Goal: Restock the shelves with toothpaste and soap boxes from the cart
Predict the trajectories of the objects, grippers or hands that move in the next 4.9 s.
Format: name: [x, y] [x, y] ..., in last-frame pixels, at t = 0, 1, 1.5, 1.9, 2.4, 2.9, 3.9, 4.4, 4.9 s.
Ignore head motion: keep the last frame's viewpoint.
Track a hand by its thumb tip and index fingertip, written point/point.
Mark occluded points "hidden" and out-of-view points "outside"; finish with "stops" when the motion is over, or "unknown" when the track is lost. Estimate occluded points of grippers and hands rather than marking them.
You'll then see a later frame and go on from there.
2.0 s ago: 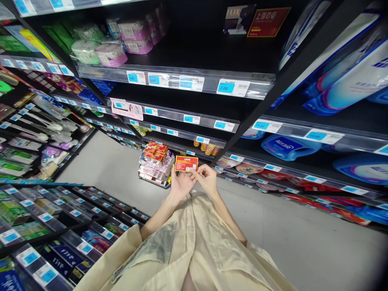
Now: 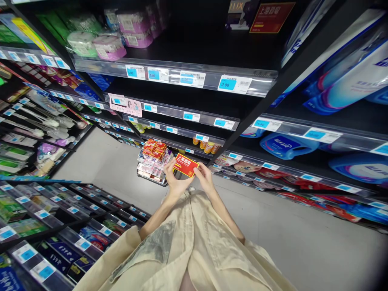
red soap box with yellow edges: [186, 166] [185, 163] [183, 168] [184, 165] [186, 164] [187, 166] [187, 168] [190, 167] [196, 167]
left hand: [190, 173]/[173, 163] [194, 175]/[176, 155] [189, 169]/[173, 158] [188, 169]/[175, 157] [193, 171]/[175, 156] [175, 163]/[190, 158] [176, 163]/[194, 164] [195, 176]/[182, 157] [189, 168]/[190, 157]
right hand: [194, 168]/[192, 164] [189, 172]/[190, 162] [187, 173]/[186, 164] [187, 172]/[188, 162] [189, 173]/[192, 162] [204, 164]/[202, 163] [203, 165]/[203, 164] [191, 169]/[195, 159] [196, 168]/[201, 162]

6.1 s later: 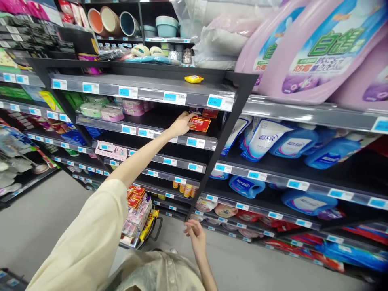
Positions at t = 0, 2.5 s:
red soap box with yellow edges: [199, 124] [211, 116]
left hand: [191, 123]/[197, 116] [153, 272]/[147, 275]
right hand: [188, 224]/[188, 223] [170, 237]/[172, 238]

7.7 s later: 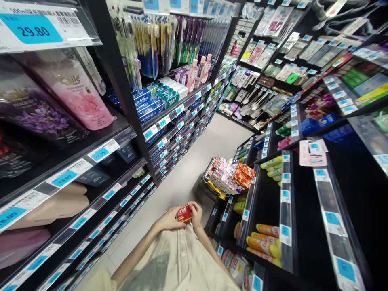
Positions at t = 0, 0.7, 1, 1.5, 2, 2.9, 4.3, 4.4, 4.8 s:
red soap box with yellow edges: [184, 213] [191, 206] [189, 208] [189, 210] [192, 211] [192, 199] [203, 196] [198, 198] [196, 197]
left hand: [185, 227]/[186, 212] [191, 218]/[190, 203] [189, 219]/[188, 203] [191, 221]/[189, 205] [193, 223]/[192, 207] [192, 204]/[187, 189] [198, 207]/[201, 199] [197, 206]/[197, 194] [198, 207]/[193, 190]
right hand: [189, 204]/[187, 206] [198, 199]/[195, 201] [197, 199]/[194, 202] [198, 201]/[195, 203] [201, 204]/[198, 205] [201, 193]/[197, 194] [216, 194]/[194, 190] [208, 199]/[194, 188] [204, 190]/[197, 188]

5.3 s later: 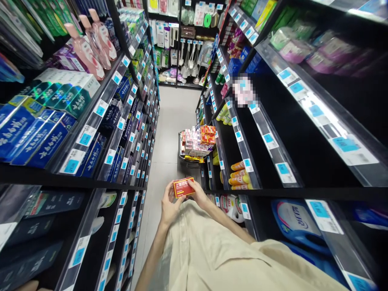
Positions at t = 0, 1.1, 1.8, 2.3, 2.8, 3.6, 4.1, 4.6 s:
red soap box with yellow edges: [184, 188] [218, 137] [224, 135] outside outside outside outside hidden
left hand: [184, 195]/[174, 181] [216, 139]/[207, 131] [218, 134]/[220, 132] [214, 129]/[213, 132] [211, 128]/[210, 133] [209, 127]/[209, 133] [206, 129]/[207, 134] [196, 132]/[198, 137]
right hand: [188, 179]/[183, 182] [227, 132]/[220, 135] [221, 131]/[224, 131] [372, 113]/outside outside outside outside [210, 150]/[212, 151]

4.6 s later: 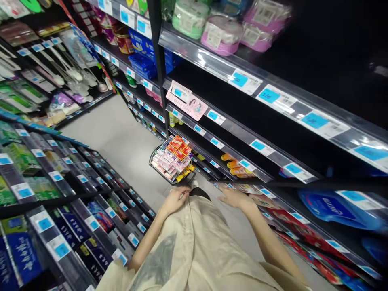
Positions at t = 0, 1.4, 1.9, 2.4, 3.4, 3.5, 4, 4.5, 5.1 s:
red soap box with yellow edges: hidden [178, 154] [189, 201] [183, 250] [201, 281] [200, 277] [200, 280] [203, 284] [203, 280]
right hand: [219, 197]/[216, 188] [178, 157]/[171, 159] [192, 208]/[183, 198] [181, 259]/[169, 238] [195, 271]/[190, 289] [194, 263]/[189, 286] [194, 266]/[190, 284] [196, 269]/[190, 288] [197, 265]/[190, 285]

